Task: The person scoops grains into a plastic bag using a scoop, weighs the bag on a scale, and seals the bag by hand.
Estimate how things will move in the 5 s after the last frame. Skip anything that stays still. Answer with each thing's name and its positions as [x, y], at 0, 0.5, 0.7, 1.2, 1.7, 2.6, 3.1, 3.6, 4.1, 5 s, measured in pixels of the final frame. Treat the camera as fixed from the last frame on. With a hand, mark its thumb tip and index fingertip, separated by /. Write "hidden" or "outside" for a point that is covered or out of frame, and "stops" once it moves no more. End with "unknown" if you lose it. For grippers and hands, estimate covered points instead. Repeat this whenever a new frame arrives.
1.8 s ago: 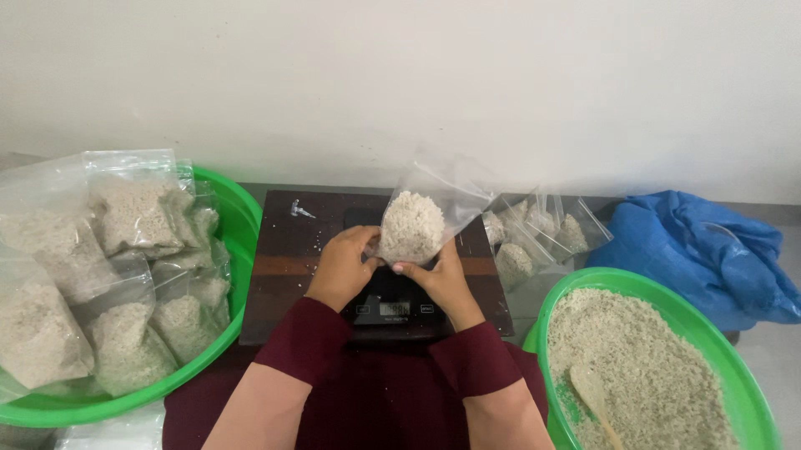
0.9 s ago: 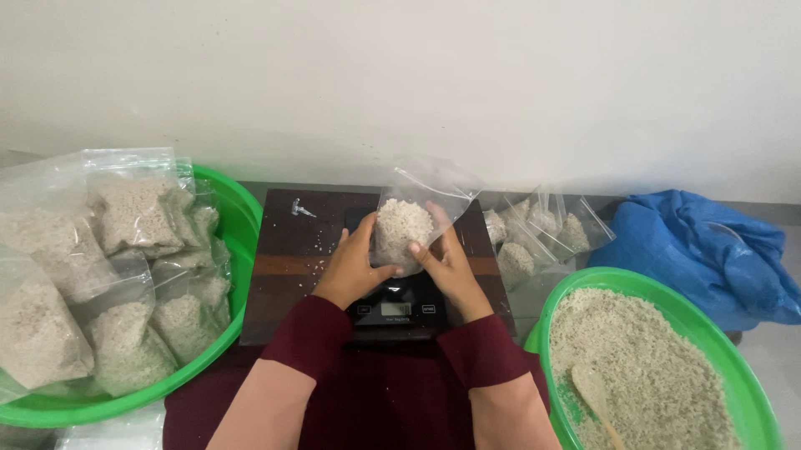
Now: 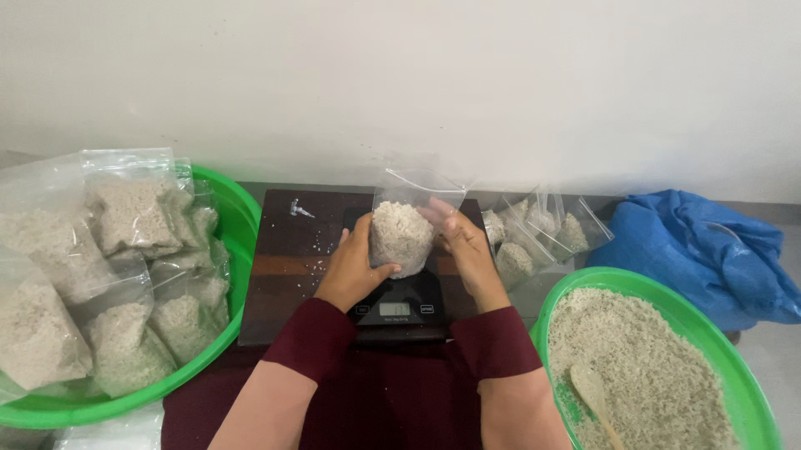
clear zip bag of grains: [403, 233] [401, 230] [402, 229] [401, 229] [402, 228] [405, 228] [534, 249] [622, 317] [594, 311] [603, 331]
wooden scoop: [591, 390] [591, 390] [591, 390] [591, 390] [591, 390] [591, 390] [591, 390] [591, 390] [575, 385] [725, 346]
left hand: [401, 263]/[377, 212] [399, 267]/[374, 207] [399, 268]/[373, 207] [396, 262]/[371, 210] [396, 260]/[373, 210] [402, 257]/[378, 205] [533, 288]/[512, 215] [634, 363]/[596, 282] [612, 349]/[568, 285] [597, 363]/[588, 299]
right hand: [449, 217]/[434, 198] [420, 231]/[422, 203] [418, 231]/[423, 203] [421, 231]/[425, 205] [420, 228]/[428, 196] [417, 233]/[429, 202] [540, 260]/[560, 234] [645, 346]/[656, 326] [584, 422]/[588, 430] [717, 401]/[719, 395]

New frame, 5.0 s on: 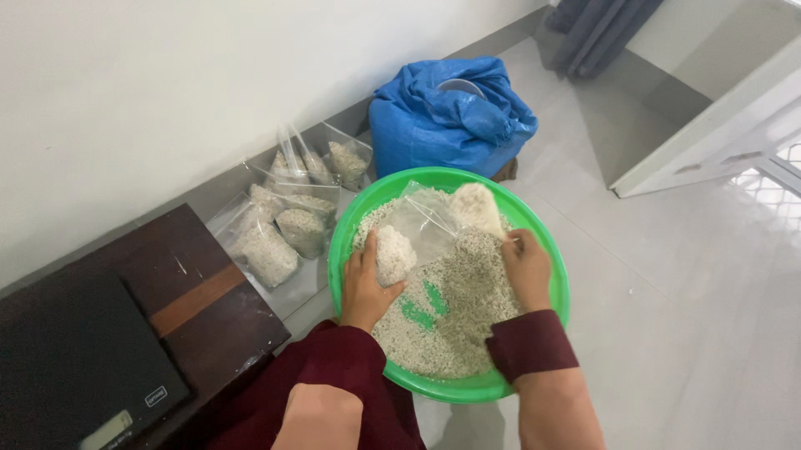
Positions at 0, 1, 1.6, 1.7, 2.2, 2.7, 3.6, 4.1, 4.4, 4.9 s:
clear zip bag of grains: [397, 251] [405, 256] [406, 255] [404, 253] [403, 248] [411, 256] [414, 222] [250, 219] [77, 295] [62, 320]
wooden scoop: [477, 210] [475, 212] [460, 273] [454, 277] [444, 295] stops
left hand: [406, 284]/[371, 230] [408, 289]/[382, 239] [414, 289]/[380, 238] [414, 287]/[379, 236] [420, 281]/[378, 239] [424, 281]/[384, 238] [392, 248]/[376, 220] [211, 268]/[192, 228] [27, 359]/[8, 316] [3, 376]/outside
right hand: [506, 246]/[508, 238] [510, 244]/[510, 230] [482, 288]/[484, 279] [477, 292]/[477, 287] [445, 291]/[438, 273] [402, 300]/[411, 260] [396, 251]/[423, 211] [255, 256]/[268, 205] [84, 338]/[94, 263] [69, 366]/[90, 279]

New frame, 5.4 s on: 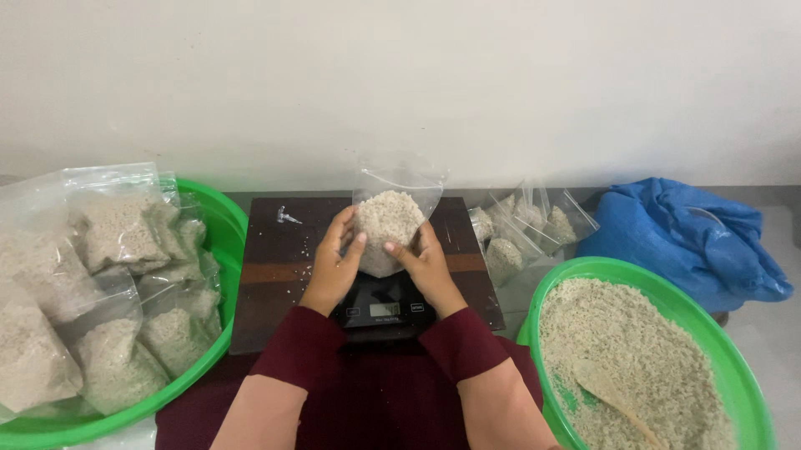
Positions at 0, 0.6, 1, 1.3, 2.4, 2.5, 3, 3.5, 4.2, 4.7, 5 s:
clear zip bag of grains: [388, 225] [385, 226] [379, 221] [381, 219] [382, 217] [382, 217] [381, 218] [373, 214] [388, 233] stops
left hand: [365, 237]/[357, 209] [360, 237]/[351, 210] [352, 230]/[349, 207] [348, 219]/[348, 201] [363, 228]/[351, 200] [363, 227]/[350, 199] [366, 231]/[348, 200] [397, 250]/[343, 184] [395, 268]/[384, 200] [380, 247]/[376, 213] [371, 245]/[369, 207]
right hand: [383, 244]/[407, 204] [376, 253]/[400, 210] [373, 249]/[402, 200] [375, 239]/[404, 193] [386, 230]/[407, 190] [386, 228]/[405, 191] [390, 225]/[401, 194] [394, 235]/[397, 206] [408, 266]/[389, 214] [393, 261]/[410, 205] [383, 260]/[417, 212]

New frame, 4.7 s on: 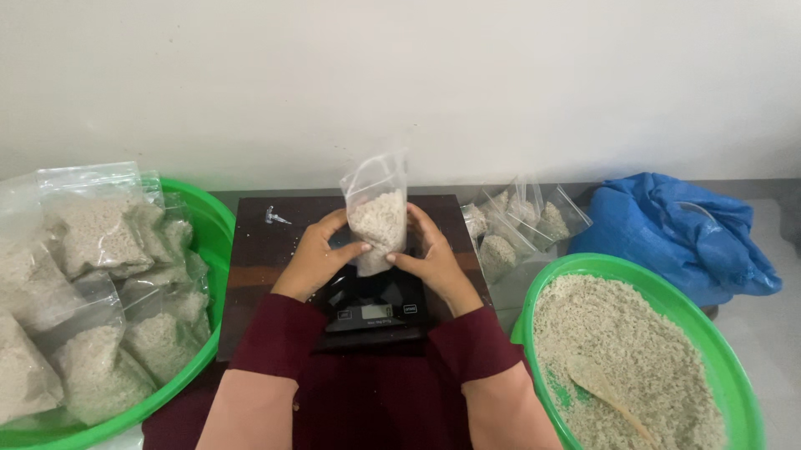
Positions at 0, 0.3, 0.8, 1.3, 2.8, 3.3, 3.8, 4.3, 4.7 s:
clear zip bag of grains: [378, 225] [379, 229] [385, 237] [387, 250] [387, 251] [394, 270] [417, 331] [414, 330] [408, 329]
left hand: [371, 248]/[367, 212] [362, 245]/[359, 206] [360, 253]/[353, 211] [356, 270]/[356, 220] [382, 292]/[357, 224] [390, 255]/[395, 235] [404, 310]/[412, 289] [409, 290]/[405, 278] [399, 290]/[395, 283]
right hand: [384, 261]/[401, 204] [375, 261]/[409, 211] [372, 274]/[409, 213] [375, 289]/[408, 221] [385, 285]/[407, 218] [404, 259]/[406, 234] [463, 279]/[447, 274] [452, 272]/[445, 269] [424, 290]/[427, 274]

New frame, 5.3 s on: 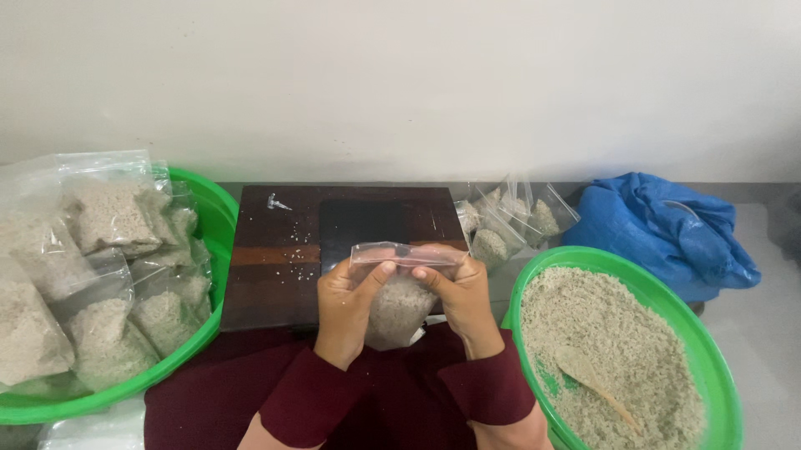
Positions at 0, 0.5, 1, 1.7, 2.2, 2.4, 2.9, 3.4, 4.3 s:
clear zip bag of grains: [400, 304] [399, 306] [398, 313] [397, 313] [393, 315] [393, 315] [395, 310] [361, 305] [53, 329]
left hand: [395, 259]/[394, 249] [397, 262]/[399, 256] [400, 272]/[400, 262] [401, 269]/[401, 267] [399, 273]/[397, 266] [398, 274]/[397, 268] [376, 258]/[393, 265] [315, 255]/[359, 263] outside
right hand: [406, 267]/[412, 249] [405, 269]/[405, 263] [405, 277]/[405, 271] [401, 268]/[400, 267] [394, 276]/[396, 271] [396, 276]/[398, 272] [418, 260]/[400, 265] [410, 243]/[372, 255] [93, 331]/[97, 274]

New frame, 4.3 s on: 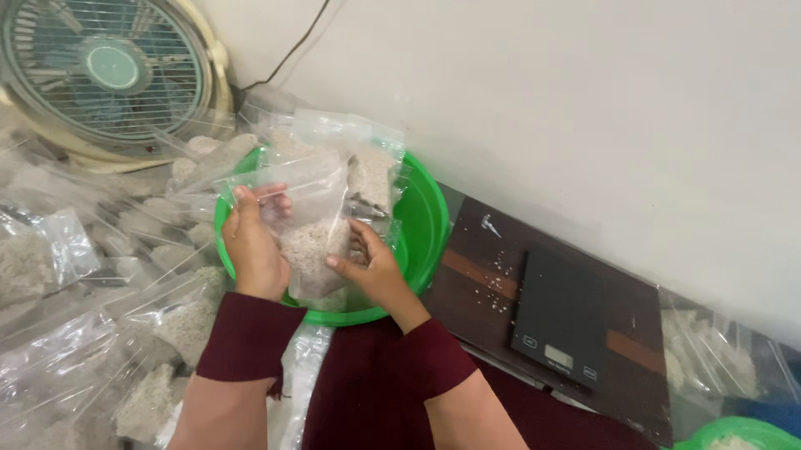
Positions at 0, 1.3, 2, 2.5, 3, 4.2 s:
clear zip bag of grains: [312, 247] [413, 227] [416, 220] [417, 206] [415, 202] [404, 234]
left hand: [237, 187]/[279, 185] [382, 208]/[404, 209] [407, 206]/[399, 189] [413, 218]/[412, 197] [420, 234]/[409, 199] [362, 243]/[359, 214]
right hand: [328, 262]/[344, 218] [418, 225]/[419, 209] [421, 212]/[434, 204] [431, 195]/[434, 200] [420, 205]/[431, 185] [410, 225]/[406, 210]

